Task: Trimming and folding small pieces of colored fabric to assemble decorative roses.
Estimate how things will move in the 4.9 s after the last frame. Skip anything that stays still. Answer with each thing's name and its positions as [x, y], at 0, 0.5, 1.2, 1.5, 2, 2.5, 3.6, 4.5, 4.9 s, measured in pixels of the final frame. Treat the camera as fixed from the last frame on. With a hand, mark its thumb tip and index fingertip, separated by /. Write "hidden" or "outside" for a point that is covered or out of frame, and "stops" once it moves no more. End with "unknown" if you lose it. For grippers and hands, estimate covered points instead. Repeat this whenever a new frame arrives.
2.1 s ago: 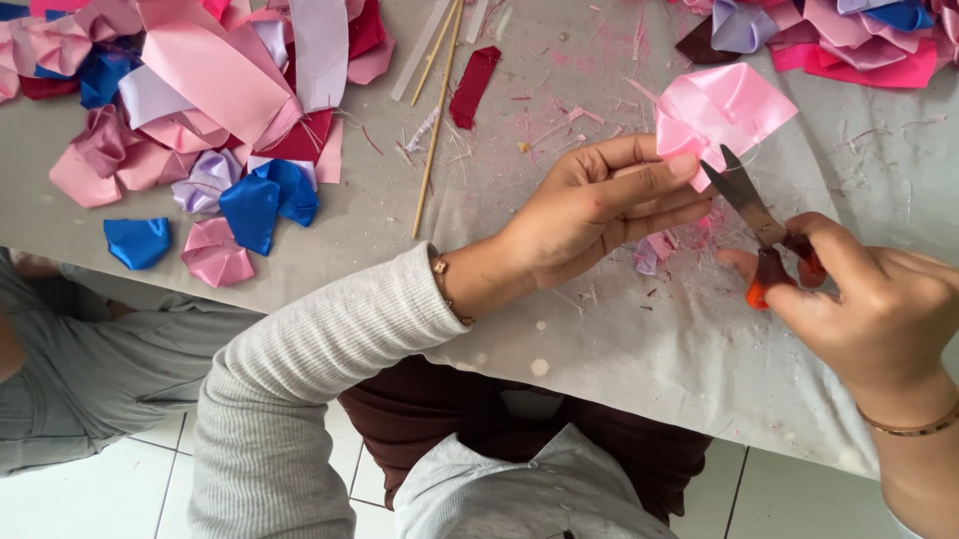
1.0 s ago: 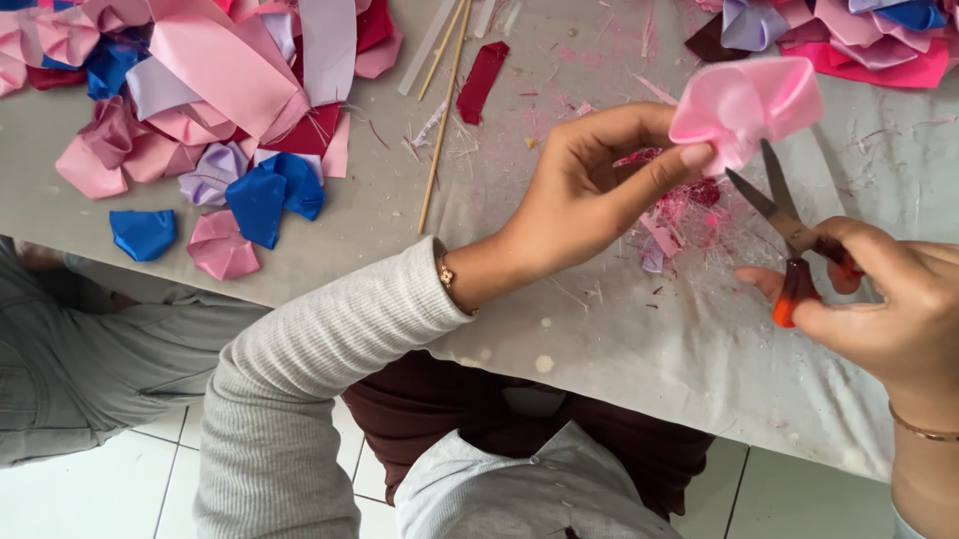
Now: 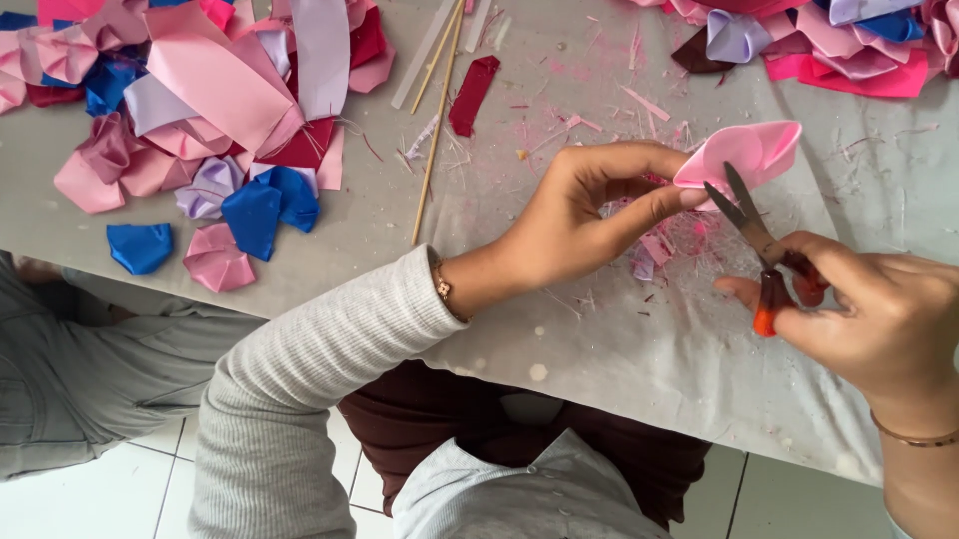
orange-handled scissors: [769, 249] [774, 253] [765, 255] [766, 266] [801, 306] [783, 305] [778, 241] [772, 230] [770, 240]
light pink satin petal: [739, 156] [739, 152] [736, 170] [737, 171] [746, 170] [707, 176] [733, 115] [717, 130] [720, 150]
left hand: [696, 201]/[715, 188] [697, 198]/[716, 176] [697, 205]/[714, 188] [700, 207]/[718, 190] [697, 203]/[716, 184] [686, 170]/[690, 149] [681, 169]/[702, 137] [685, 171]/[688, 166] [712, 228]/[718, 222]
right hand: [728, 279]/[789, 257] [732, 287]/[799, 269] [725, 290]/[794, 258] [718, 309]/[779, 268] [738, 339]/[775, 301] [731, 316]/[780, 280] [734, 263]/[819, 234] [734, 252]/[819, 243] [732, 251]/[810, 242]

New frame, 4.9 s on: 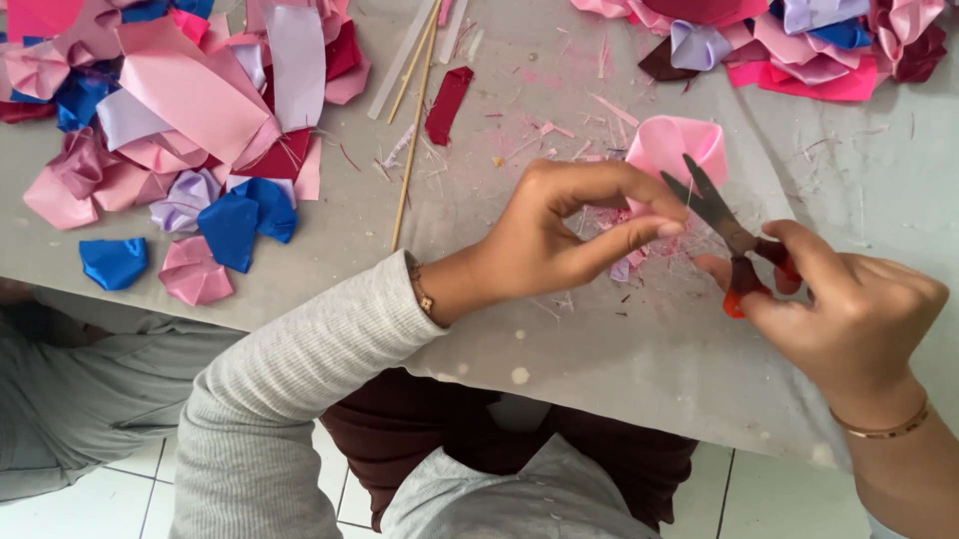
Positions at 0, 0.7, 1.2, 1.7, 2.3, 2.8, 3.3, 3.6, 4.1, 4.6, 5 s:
orange-handled scissors: [739, 240] [766, 287] [874, 263] outside [933, 172] [919, 181] [744, 259] [718, 246] [733, 245] [730, 241] [724, 239]
light pink satin petal: [677, 153] [689, 158] [721, 261] [897, 36] [861, 4] stops
mauve pink satin petal: hidden hidden hidden hidden hidden outside [630, 109] [660, 164] [623, 138] [618, 158] [622, 163]
left hand: [676, 228]/[682, 222] [672, 224]/[680, 215] [675, 306]/[673, 299] [686, 294]/[639, 269] [320, 28]/outside outside [609, 165]/[616, 117] [624, 208]/[649, 167] [612, 184]/[632, 128] [611, 194]/[637, 152] [610, 205]/[640, 151]
right hand: [704, 252]/[776, 241] [717, 275]/[768, 245] [744, 268]/[776, 261] [910, 120]/[911, 104] [844, 161]/[848, 163] [825, 175]/[832, 178] [703, 305]/[742, 232] [691, 272]/[735, 216] [694, 288]/[765, 218] [709, 261]/[778, 213] [704, 258]/[769, 215]

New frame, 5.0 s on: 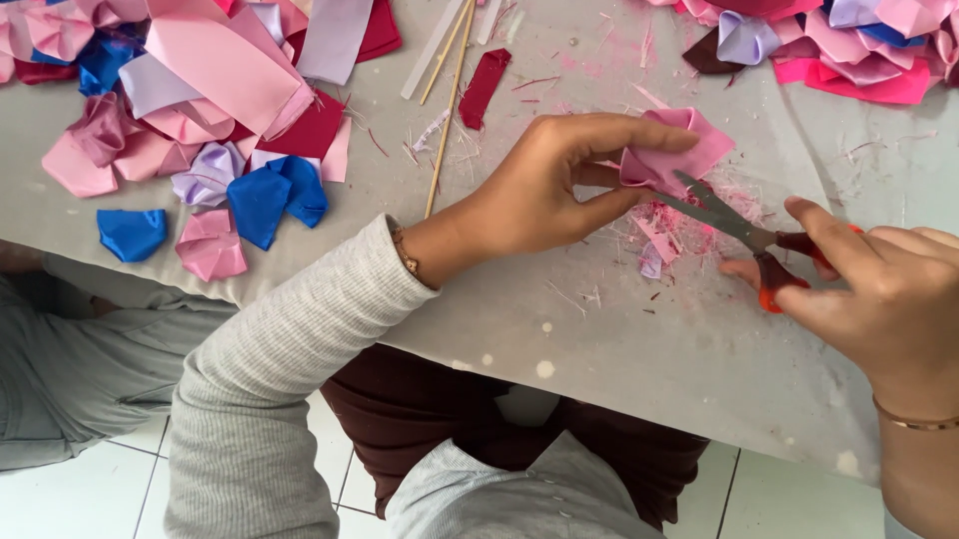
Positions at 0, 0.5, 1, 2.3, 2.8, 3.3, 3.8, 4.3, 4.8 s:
orange-handled scissors: [755, 238] [746, 242] [767, 264] [780, 311] [782, 301] [798, 292] [788, 237] [804, 227] [801, 221]
mauve pink satin petal: [676, 150] [680, 161] [678, 153] hidden outside stops
dark red satin petal: outside outside outside outside outside outside [844, 122] [723, 114] [707, 122]
left hand: [649, 196]/[688, 140] [650, 202]/[693, 149] [652, 194]/[692, 132] [782, 16]/outside unknown
right hand: [732, 257]/[805, 216] [727, 260]/[795, 218] [783, 245]/[799, 235] [734, 295]/[798, 238] [763, 317]/[807, 242] [773, 296]/[816, 236] [759, 254]/[822, 208] [778, 233]/[853, 207] [777, 235]/[850, 205]

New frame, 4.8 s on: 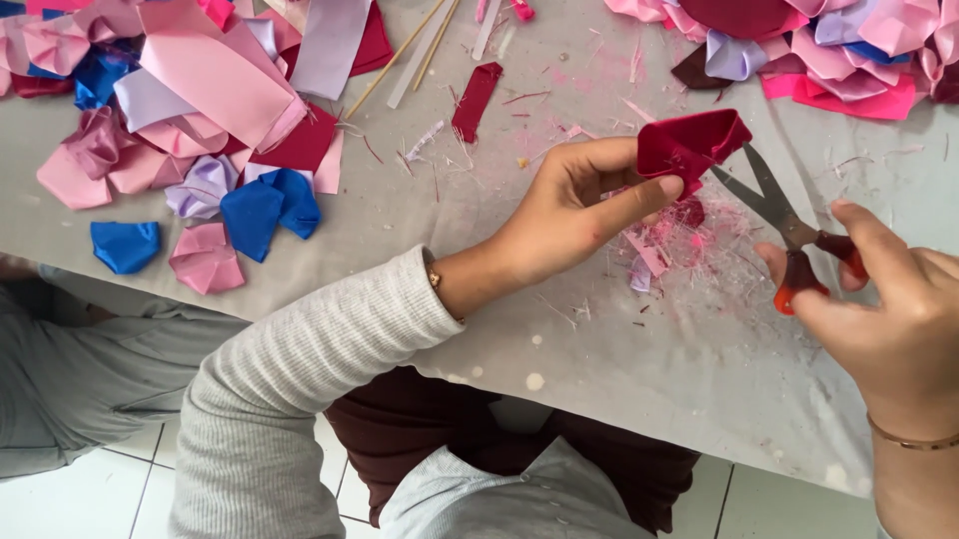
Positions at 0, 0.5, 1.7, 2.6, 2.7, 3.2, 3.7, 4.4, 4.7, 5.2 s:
orange-handled scissors: [796, 232] [788, 233] [771, 249] [762, 295] [774, 286] [760, 261] [747, 271] [778, 244] [769, 241] [837, 250]
dark red satin petal: [691, 147] [692, 161] [710, 160] [746, 232] [765, 228] [724, 188] [743, 174] [748, 179] [727, 175] [744, 151]
left hand: [677, 186]/[699, 166] [679, 204]/[700, 187] [677, 201]/[694, 178] [684, 223]/[713, 207] [689, 238]/[717, 217] [694, 229]/[706, 237] [693, 220]/[696, 197] [686, 215]/[674, 216] [683, 198]/[667, 201] [673, 185]/[666, 185]
right hand: [771, 245]/[843, 217] [765, 240]/[834, 213] [735, 270]/[813, 246] [719, 325]/[767, 278] [722, 310]/[784, 271] [715, 311]/[773, 258] [703, 301]/[773, 264] [722, 284]/[775, 247] [718, 265]/[771, 239] [747, 277]/[815, 236]

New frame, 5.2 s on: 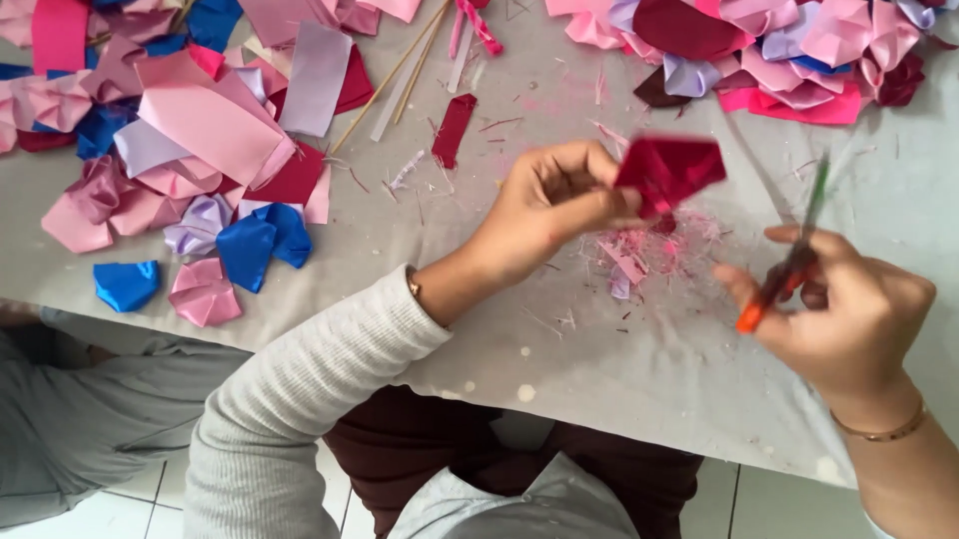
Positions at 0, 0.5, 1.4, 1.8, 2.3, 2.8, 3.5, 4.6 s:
orange-handled scissors: [799, 252] [751, 242] [725, 247] [721, 253] [749, 268] [745, 327] [838, 223] [834, 206]
dark red satin petal: [668, 171] [659, 153] [647, 198] [650, 179] [652, 162] [673, 236] [725, 49] [698, 51]
blue satin petal: [246, 250] [246, 250] [246, 250] [246, 250] [246, 250] [246, 250] [246, 250] [269, 231]
blue satin petal: [288, 234] [288, 234] [288, 234] [288, 234] [288, 234] [288, 234] [288, 234] [299, 209]
left hand: [632, 201]/[626, 201] [629, 190]/[634, 94] [639, 209]/[665, 167] [631, 197]/[660, 156] [630, 195]/[659, 131] [658, 271]/[700, 220] [722, 85]/[754, 31] [280, 215]/[281, 208]
right hand: [718, 282]/[779, 240] [705, 265]/[772, 240] [695, 271]/[762, 262] [726, 251]/[774, 258] [703, 290]/[778, 231] [694, 268]/[727, 264] [739, 245]/[782, 201] [756, 232]/[807, 216]

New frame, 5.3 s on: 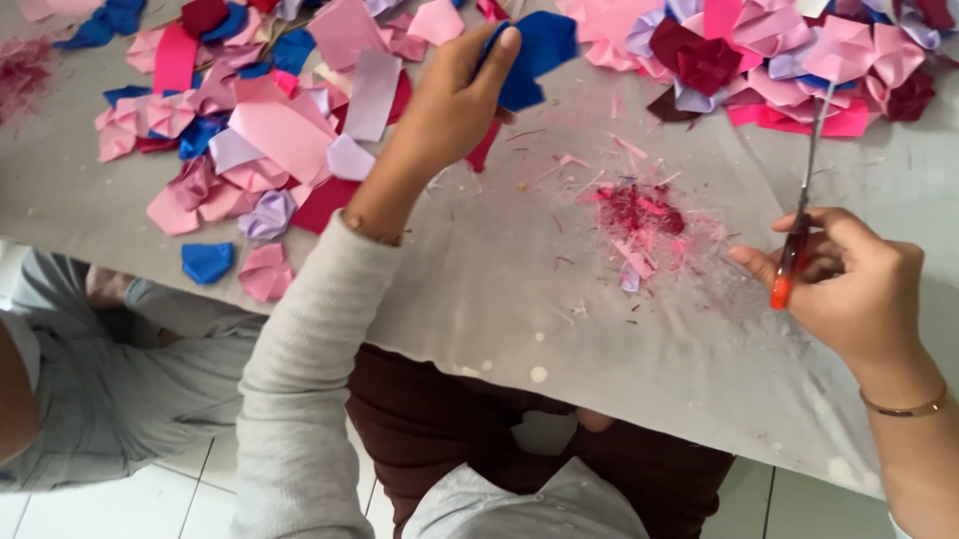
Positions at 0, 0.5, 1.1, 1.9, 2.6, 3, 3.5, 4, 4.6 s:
orange-handled scissors: [800, 217] [778, 233] [761, 252] [802, 235] [755, 242] [787, 223] [782, 224] [779, 229] [743, 245]
blue satin petal: [512, 78] [528, 98] [667, 308] [701, 285] [638, 199] [634, 156] [648, 43] hidden hidden
blue satin petal: [545, 42] [500, 70] [500, 70] [500, 70] [500, 70] [500, 70] [523, 73] [669, 85] [642, 198]
left hand: [515, 38]/[513, 70] [543, 101]/[552, 65] [598, 154]/[612, 126] [690, 263]/[731, 262] [630, 171]/[650, 157] [634, 191]/[648, 119] [682, 62]/[682, 42] [641, 62]/[636, 62] [616, 181]/[631, 163]
right hand: [739, 265]/[786, 236] [723, 284]/[763, 249] [712, 301]/[752, 244] [739, 271]/[774, 227] [727, 260]/[789, 228] [750, 252]/[802, 213] [738, 259]/[796, 217] [732, 273]/[786, 221] [713, 264]/[804, 295]

